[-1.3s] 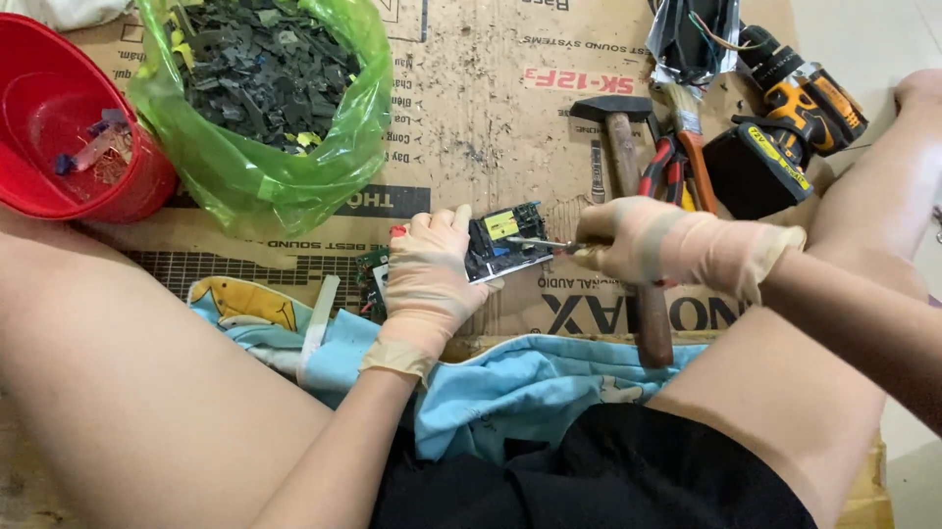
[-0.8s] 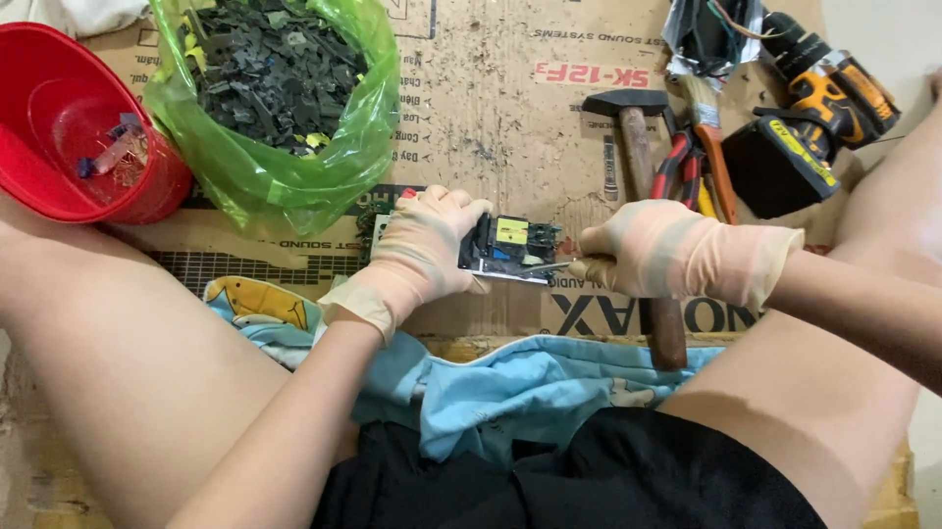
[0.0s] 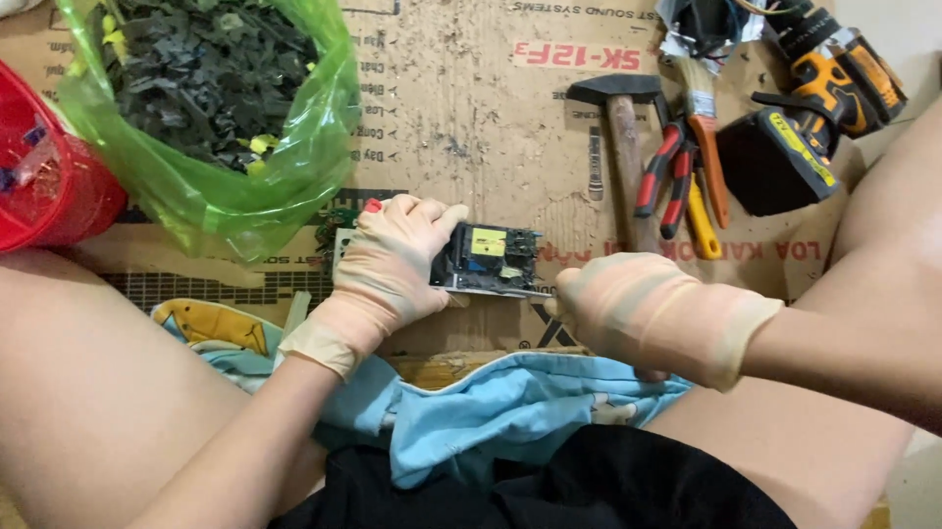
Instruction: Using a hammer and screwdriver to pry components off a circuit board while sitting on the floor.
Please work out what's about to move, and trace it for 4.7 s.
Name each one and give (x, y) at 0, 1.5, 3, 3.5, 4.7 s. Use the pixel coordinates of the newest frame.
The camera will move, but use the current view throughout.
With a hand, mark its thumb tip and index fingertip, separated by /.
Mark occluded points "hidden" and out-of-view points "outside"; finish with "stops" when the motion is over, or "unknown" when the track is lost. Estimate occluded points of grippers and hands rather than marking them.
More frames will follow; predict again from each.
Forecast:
flathead screwdriver: (551, 297) (532, 298) (512, 302) (510, 305) (585, 303)
left hand: (443, 298)/(458, 208) (461, 295)/(465, 208) (490, 264)/(497, 224) (496, 256)/(496, 256) (486, 296)/(481, 154)
right hand: (583, 349)/(594, 335) (552, 327)/(566, 331) (543, 335)/(549, 314) (514, 336)/(533, 320) (589, 319)/(586, 307)

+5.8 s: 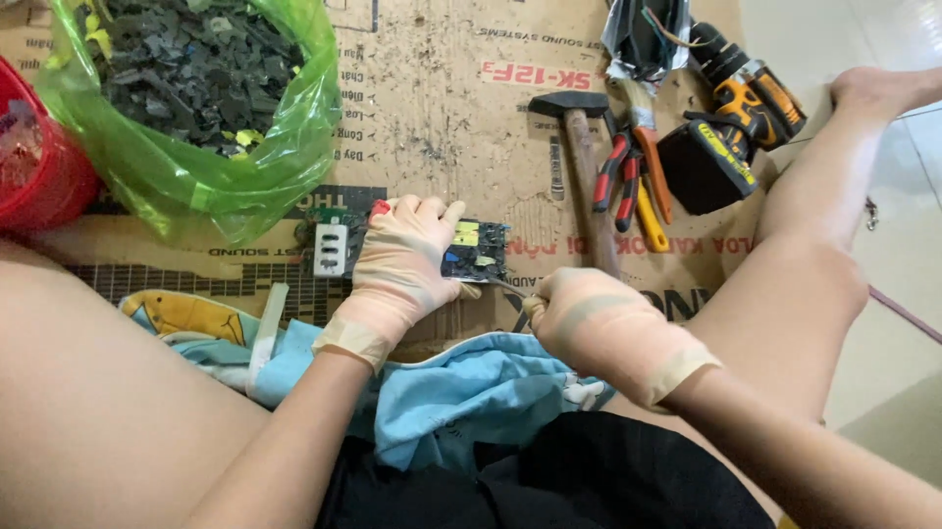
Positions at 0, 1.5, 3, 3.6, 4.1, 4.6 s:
circuit board: (409, 247) (408, 259) (426, 257) (426, 257) (400, 265) (392, 267)
flathead screwdriver: (527, 300) (522, 297) (521, 293) (574, 256) (559, 255) (529, 251)
left hand: (462, 292)/(459, 207) (475, 280)/(440, 202) (265, 123)/(267, 106) (452, 214)/(433, 141) (463, 289)/(439, 200) (452, 297)/(434, 210)
right hand: (542, 313)/(541, 338) (526, 330)/(540, 320) (521, 308)/(543, 319) (568, 275)/(568, 259) (565, 261)/(553, 251) (553, 262)/(538, 261)

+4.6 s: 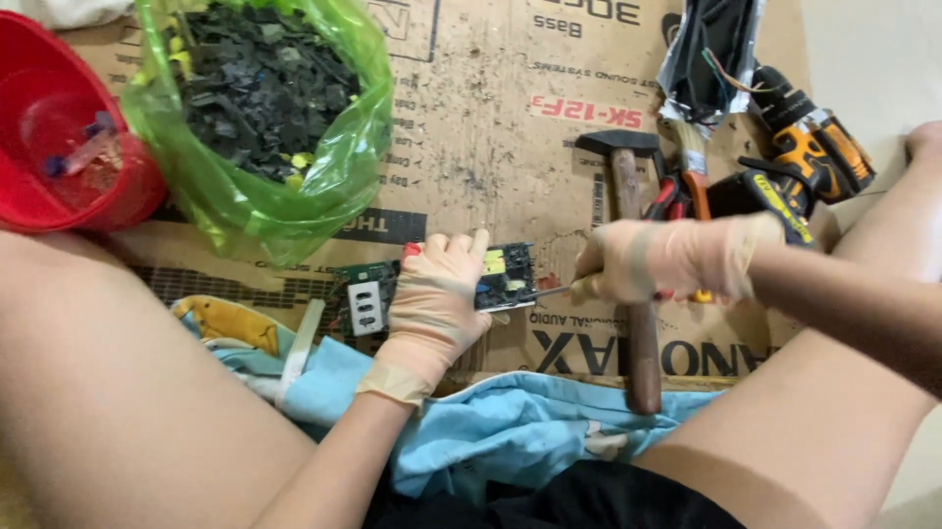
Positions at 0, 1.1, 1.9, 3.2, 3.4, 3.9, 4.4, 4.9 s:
circuit board: (434, 287) (430, 285) (434, 285) (457, 283) (472, 280) (450, 280) (437, 285) (441, 272)
flathead screwdriver: (571, 287) (536, 279) (547, 312) (596, 318) (584, 309) (567, 310) (550, 303) (564, 315)
left hand: (486, 319)/(478, 231) (489, 313)/(480, 232) (493, 309)/(488, 235) (522, 247)/(520, 228) (518, 264)/(498, 196) (496, 313)/(474, 230) (486, 313)/(473, 232) (490, 299)/(479, 229)
right hand: (594, 301)/(578, 297) (594, 266)/(620, 267) (554, 318)/(560, 340) (591, 300)/(591, 307) (580, 326)/(574, 304) (563, 321)/(567, 318) (554, 311)/(551, 333) (545, 321)/(563, 317)

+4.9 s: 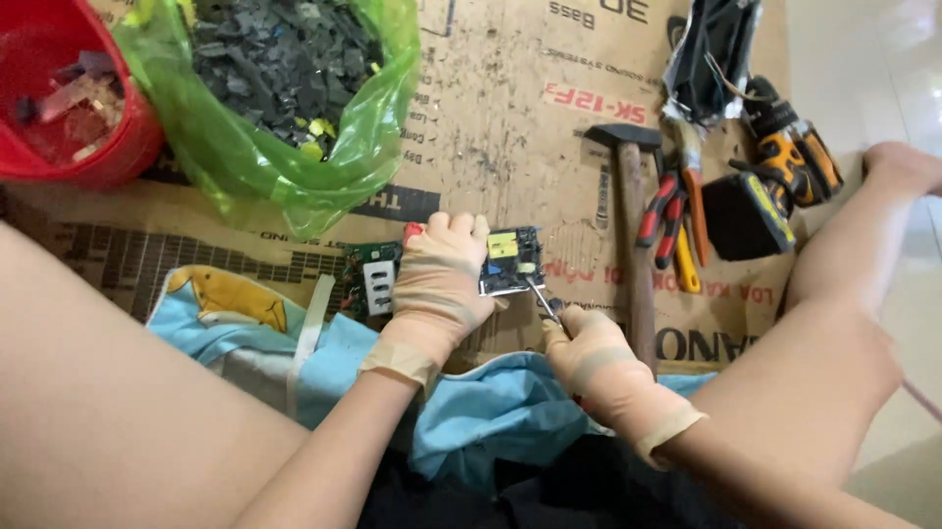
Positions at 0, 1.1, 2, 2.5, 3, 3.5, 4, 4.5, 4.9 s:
circuit board: (445, 272) (441, 268) (452, 263) (443, 270) (438, 282) (434, 286) (436, 277) (431, 238) (430, 230)
flathead screwdriver: (555, 317) (541, 323) (576, 303) (554, 277) (556, 286) (550, 302) (538, 320) (530, 275) (552, 277)
left hand: (486, 300)/(476, 227) (492, 305)/(473, 236) (492, 300)/(479, 224) (479, 301)/(473, 244) (490, 313)/(471, 237) (463, 295)/(465, 233) (490, 308)/(468, 226) (485, 278)/(457, 195) (475, 266)/(457, 192)
right hand: (538, 323)/(551, 319) (541, 348)/(546, 345) (568, 295)/(568, 328) (575, 307)/(584, 319) (554, 291)/(577, 310) (545, 311)/(578, 326) (528, 324)/(544, 338) (522, 283)/(525, 312) (550, 233)/(537, 271)

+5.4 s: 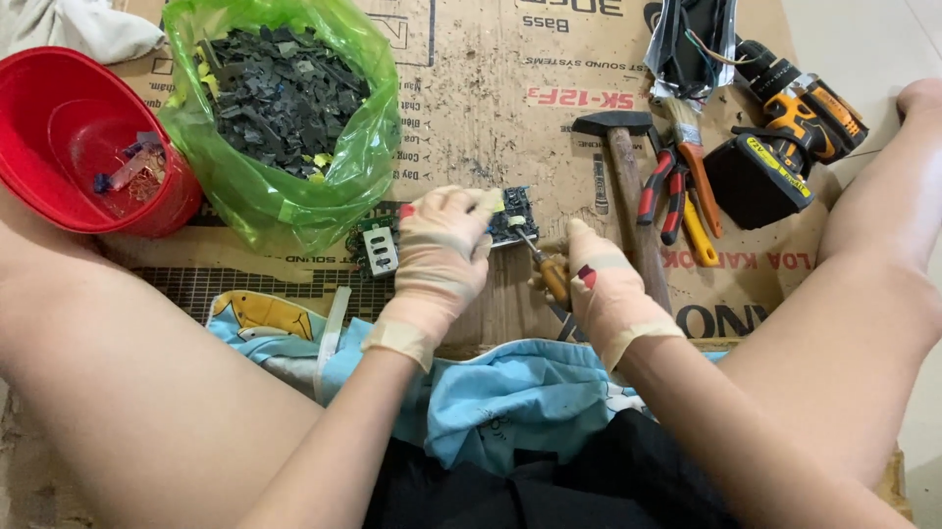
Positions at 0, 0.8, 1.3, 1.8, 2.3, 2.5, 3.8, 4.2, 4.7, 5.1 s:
wooden-handled hammer: (640, 228) (632, 235) (705, 223) (723, 347) (704, 347) (718, 316) (599, 198) stops
left hand: (484, 244)/(497, 193) (514, 264)/(535, 243) (512, 256)/(534, 237) (512, 257)/(534, 240) (514, 246)/(528, 235) (519, 244)/(535, 230) (517, 256)/(531, 235) (491, 274)/(459, 171) (490, 276)/(461, 206) (499, 278)/(460, 211)
right hand: (565, 221)/(548, 249) (619, 275)/(659, 266) (680, 223)/(677, 250) (725, 338)/(744, 416) (670, 318)/(696, 381) (693, 295)/(708, 363) (520, 243)/(526, 274) (528, 256)/(537, 273) (534, 262)/(555, 287) (522, 285)/(547, 309)

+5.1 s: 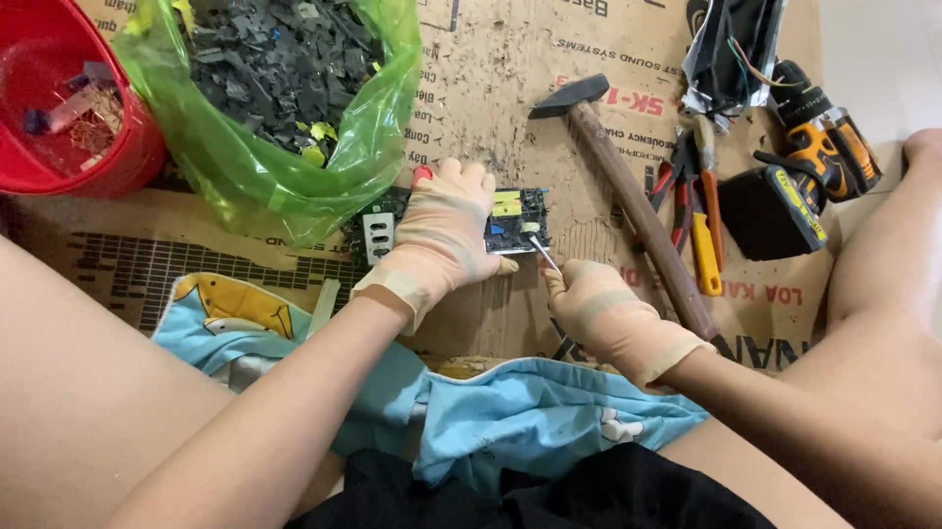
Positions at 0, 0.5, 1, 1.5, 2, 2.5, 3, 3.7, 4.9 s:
circuit board: (452, 229) (453, 229) (451, 226) (451, 224) (468, 220) (494, 224) (510, 235) (483, 229) (494, 232)
flathead screwdriver: (555, 270) (555, 272) (577, 251) (573, 254) (610, 250) (599, 249) (602, 237) (596, 233) (611, 197)
left hand: (516, 272)/(480, 193) (514, 272)/(481, 196) (509, 268)/(479, 193) (502, 266)/(477, 185) (514, 239)/(505, 159) (523, 223)/(545, 228) (547, 224)/(554, 221) (521, 241)/(555, 236) (463, 33)/outside
right hand: (539, 281)/(558, 308) (560, 299)/(574, 296) (595, 273)/(594, 261) (561, 262)/(582, 296) (609, 260)/(604, 277) (597, 258)/(593, 276) (599, 246)/(594, 270) (593, 242)/(587, 267) (585, 198)/(570, 211)

